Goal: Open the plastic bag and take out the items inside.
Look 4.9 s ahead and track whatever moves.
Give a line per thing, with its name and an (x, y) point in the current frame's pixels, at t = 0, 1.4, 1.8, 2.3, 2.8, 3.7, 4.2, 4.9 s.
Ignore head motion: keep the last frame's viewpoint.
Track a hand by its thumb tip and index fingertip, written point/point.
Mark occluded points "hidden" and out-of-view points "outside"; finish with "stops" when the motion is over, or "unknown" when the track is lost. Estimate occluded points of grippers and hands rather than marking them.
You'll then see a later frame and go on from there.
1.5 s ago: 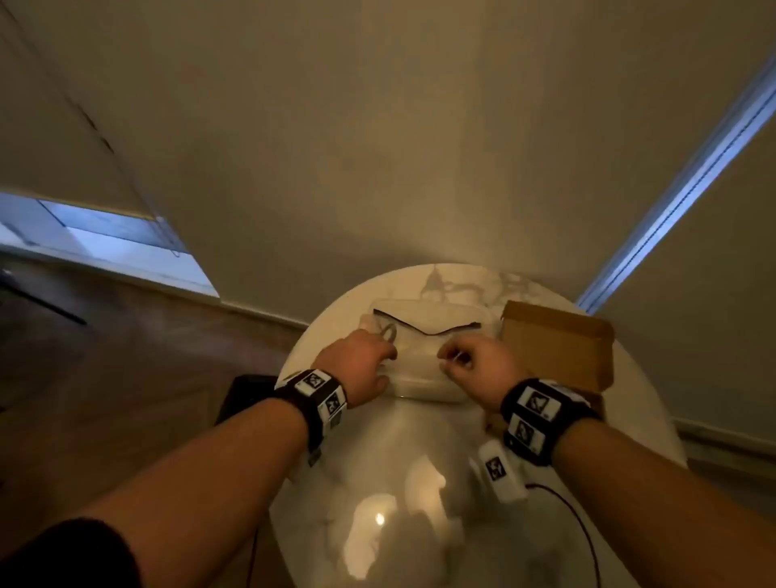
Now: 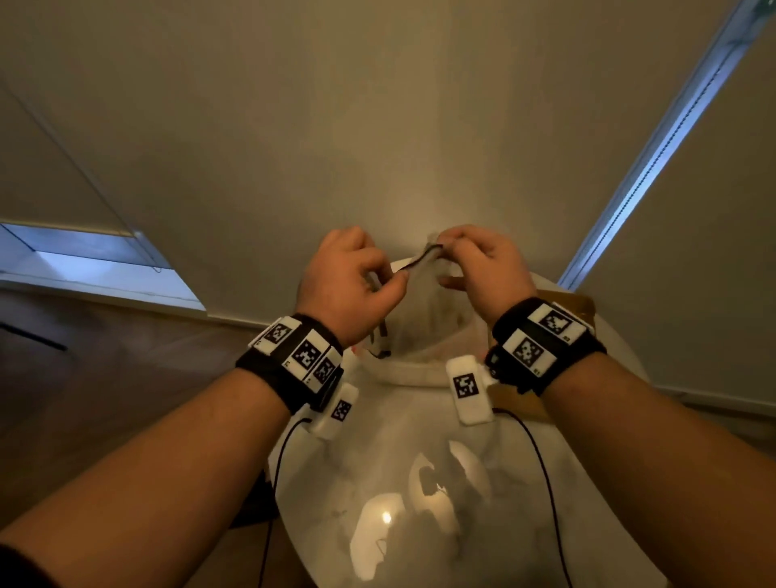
translucent zip plastic bag: (424, 309) (442, 432) (467, 449) (470, 416) (486, 417) (472, 466) (466, 476) (474, 501)
left hand: (405, 275)/(387, 286) (373, 365)/(376, 358) (443, 372)/(433, 369) (393, 338)/(395, 338) (397, 374)/(395, 370) (461, 421)/(470, 428) (438, 473)/(433, 455) (442, 461)/(454, 451)
right hand: (444, 240)/(433, 246) (514, 380)/(501, 372) (447, 370)/(441, 361) (544, 351)/(537, 356) (601, 346)/(593, 353) (457, 453)/(477, 450) (515, 438)/(507, 421) (533, 493)/(537, 496)

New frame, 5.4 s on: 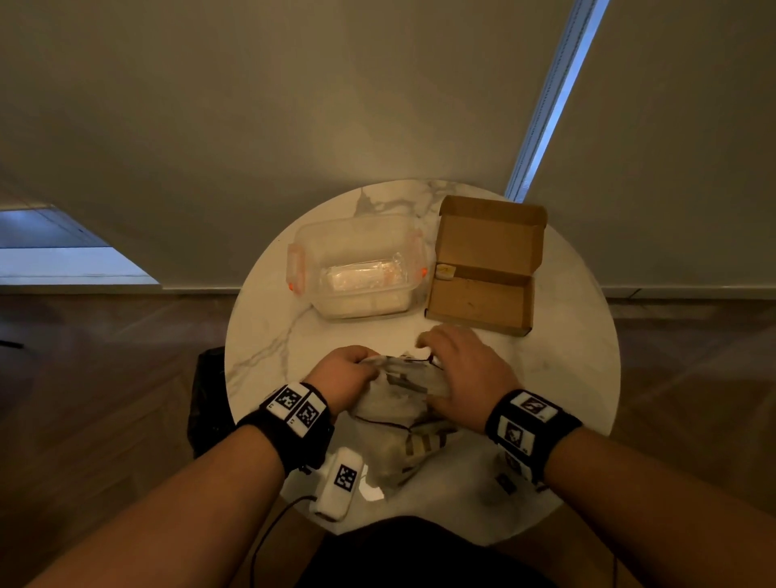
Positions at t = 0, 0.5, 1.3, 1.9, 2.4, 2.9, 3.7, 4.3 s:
translucent zip plastic bag: (400, 415) (406, 404) (418, 394) (424, 398) (417, 390) (412, 383) (416, 383) (422, 386)
left hand: (372, 373)/(384, 373) (342, 402)/(337, 388) (375, 399)/(364, 372) (344, 411)/(347, 404) (371, 361)/(362, 372) (382, 372)/(383, 355) (361, 369)/(383, 364) (378, 420)/(385, 342)
right hand: (429, 398)/(420, 347) (437, 366)/(432, 347) (473, 362)/(470, 365) (476, 382)/(474, 372) (468, 362)/(461, 372) (447, 374)/(443, 371) (467, 413)/(461, 364) (464, 405)/(464, 369)

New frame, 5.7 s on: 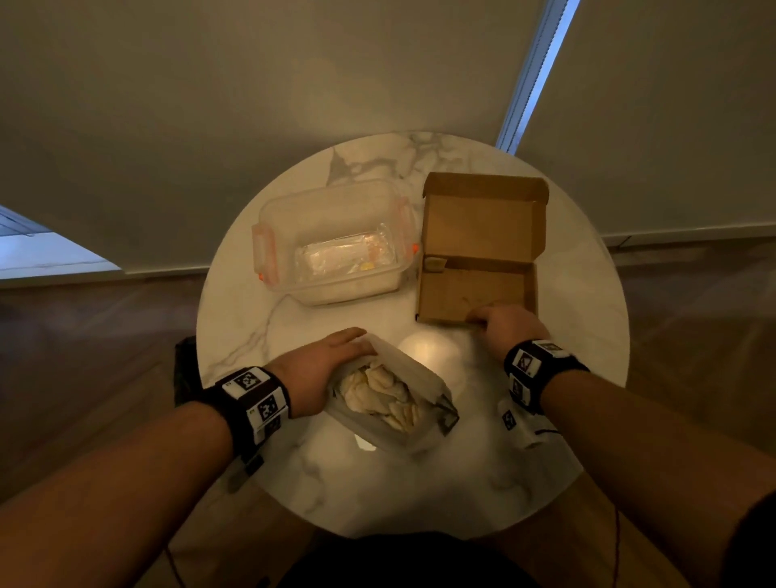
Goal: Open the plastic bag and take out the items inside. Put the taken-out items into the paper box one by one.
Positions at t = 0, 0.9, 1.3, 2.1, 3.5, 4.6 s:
translucent zip plastic bag: (388, 396) (391, 383) (376, 379) (381, 382) (394, 390) (394, 390)
brown cardboard box: (480, 252) (484, 293) stops
bunch of white tea bags: hidden hidden hidden (380, 372) (397, 320) (385, 349)
white tea bag: hidden hidden hidden hidden (427, 310) (440, 319)
left hand: (334, 388)/(376, 344) (371, 405)/(355, 335) (369, 412)/(360, 340) (367, 441)/(360, 336) (406, 322)/(415, 298) (394, 338)/(397, 333)
right hand: (487, 319)/(468, 318) (416, 361)/(405, 356) (397, 404)/(365, 381) (377, 410)/(373, 395) (423, 316)/(418, 293) (442, 319)/(443, 315)

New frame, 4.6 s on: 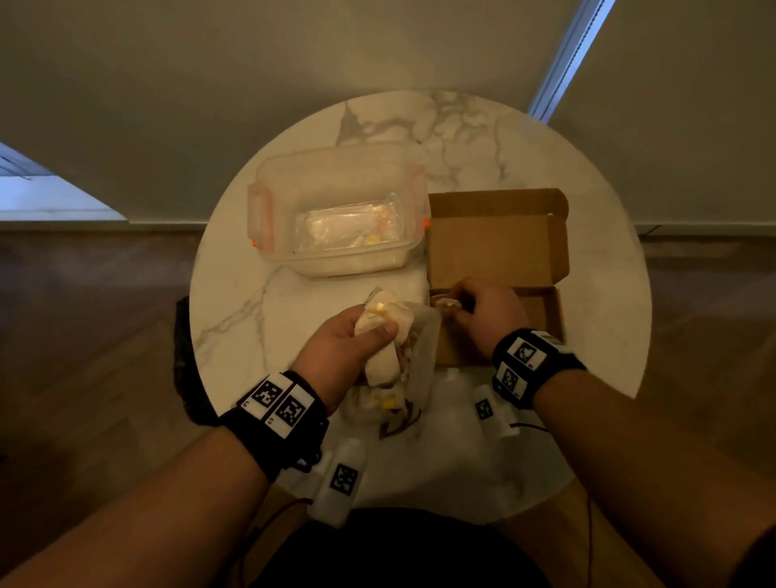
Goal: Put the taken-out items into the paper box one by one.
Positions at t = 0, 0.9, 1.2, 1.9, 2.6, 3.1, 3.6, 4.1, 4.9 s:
bunch of white tea bags: (383, 333) (383, 341) (393, 333) (388, 343) (382, 339) (382, 333) (386, 328) (399, 309) (375, 316)
white tea bag: hidden hidden hidden (455, 294) (445, 303) stops
white tea bag: hidden hidden hidden hidden hidden hidden hidden (432, 317) (479, 300)
left hand: (394, 323)/(398, 316) (393, 333)/(399, 331) (407, 325)/(411, 321) (401, 339)/(395, 324) (395, 328)/(395, 326) (382, 356)/(394, 321) (390, 345)/(394, 316) (413, 323)/(413, 304) (393, 324)/(388, 312)
right hand: (449, 304)/(450, 298) (454, 339)/(439, 310) (457, 295)/(446, 290) (475, 278)/(472, 280) (445, 303)/(445, 300) (448, 333)/(440, 326) (459, 346)/(446, 321) (446, 303)/(446, 306) (492, 287)/(492, 292)

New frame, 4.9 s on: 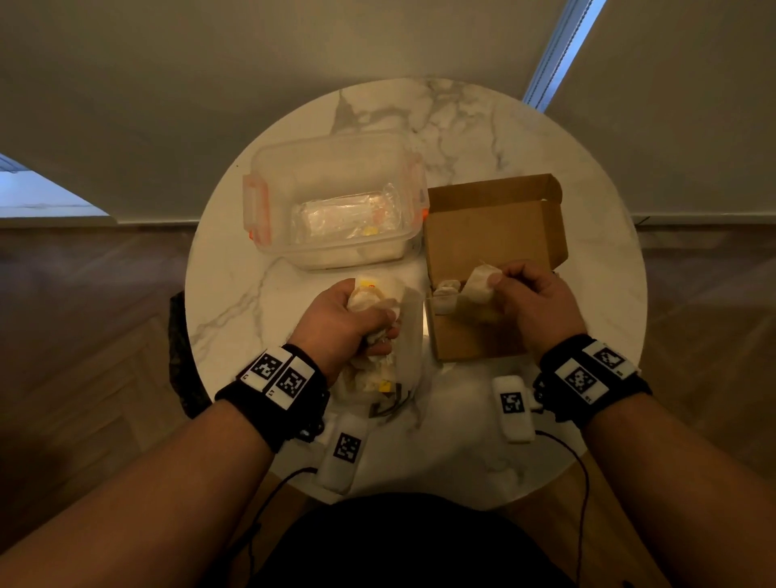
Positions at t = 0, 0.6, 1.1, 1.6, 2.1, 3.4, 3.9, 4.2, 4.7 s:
bunch of white tea bags: (375, 307) (371, 302) (376, 312) (381, 310) (391, 310) (367, 281) (417, 286) (407, 286) (372, 297)
white tea bag: (479, 289) (466, 316) (443, 303) (448, 296) (448, 296) (448, 296) hidden hidden hidden
white tea bag with yellow tag: hidden hidden hidden hidden hidden hidden (464, 317) (464, 310) (450, 309)
left hand: (393, 315)/(387, 303) (387, 310)/(387, 296) (382, 319)/(386, 300) (378, 321)/(389, 301) (401, 318)/(405, 298) (384, 286)/(377, 270) (435, 301)/(434, 286) (433, 297)/(422, 283) (392, 300)/(387, 294)
right hand: (491, 276)/(491, 281) (475, 306)/(475, 303) (455, 298)/(459, 289) (450, 336)/(439, 312) (445, 316)/(437, 308) (480, 312)/(468, 290) (442, 286)/(453, 255) (457, 298)/(459, 290) (451, 309)/(454, 305)

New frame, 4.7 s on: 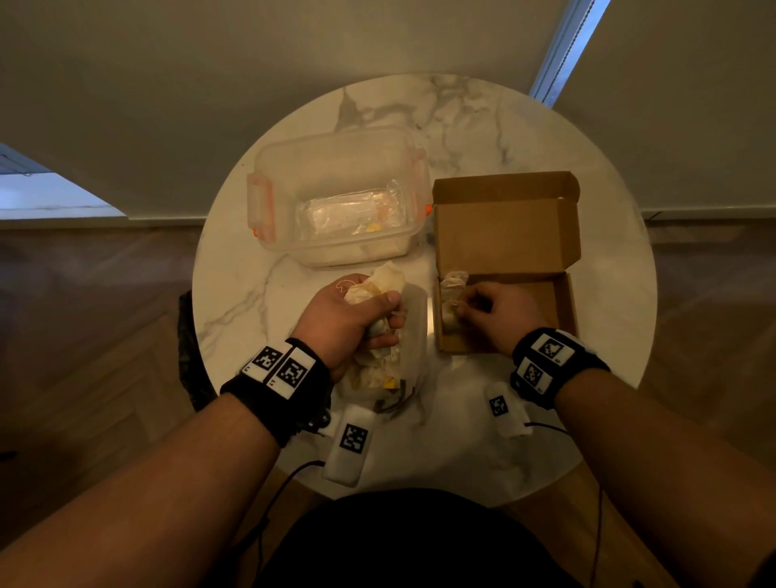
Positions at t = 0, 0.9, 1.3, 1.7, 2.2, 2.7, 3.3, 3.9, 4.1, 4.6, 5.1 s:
bunch of white tea bags: (376, 295) (377, 305) (379, 306) (377, 306) (381, 308) (386, 311) (398, 310) (407, 285) (386, 293) (379, 307) (381, 310)
white tea bag: hidden hidden hidden hidden hidden hidden hidden (447, 292) (469, 309) (452, 310) (454, 313)
left hand: (396, 297)/(390, 291) (396, 310)/(389, 297) (399, 311)/(393, 302) (395, 311)/(390, 304) (400, 313)/(397, 306) (405, 320)/(400, 309) (401, 321)/(409, 301) (418, 291)/(423, 278) (395, 294)/(399, 287) (384, 312)/(388, 296) (386, 315)/(391, 302)
right hand: (456, 306)/(459, 303) (456, 325)/(466, 314) (457, 286)/(460, 280) (457, 307)/(462, 308) (467, 349)/(449, 323) (467, 348)/(450, 317) (466, 340)/(455, 320) (461, 280)/(458, 274) (477, 302)/(474, 300) (450, 311)/(451, 303) (456, 352)/(446, 342)

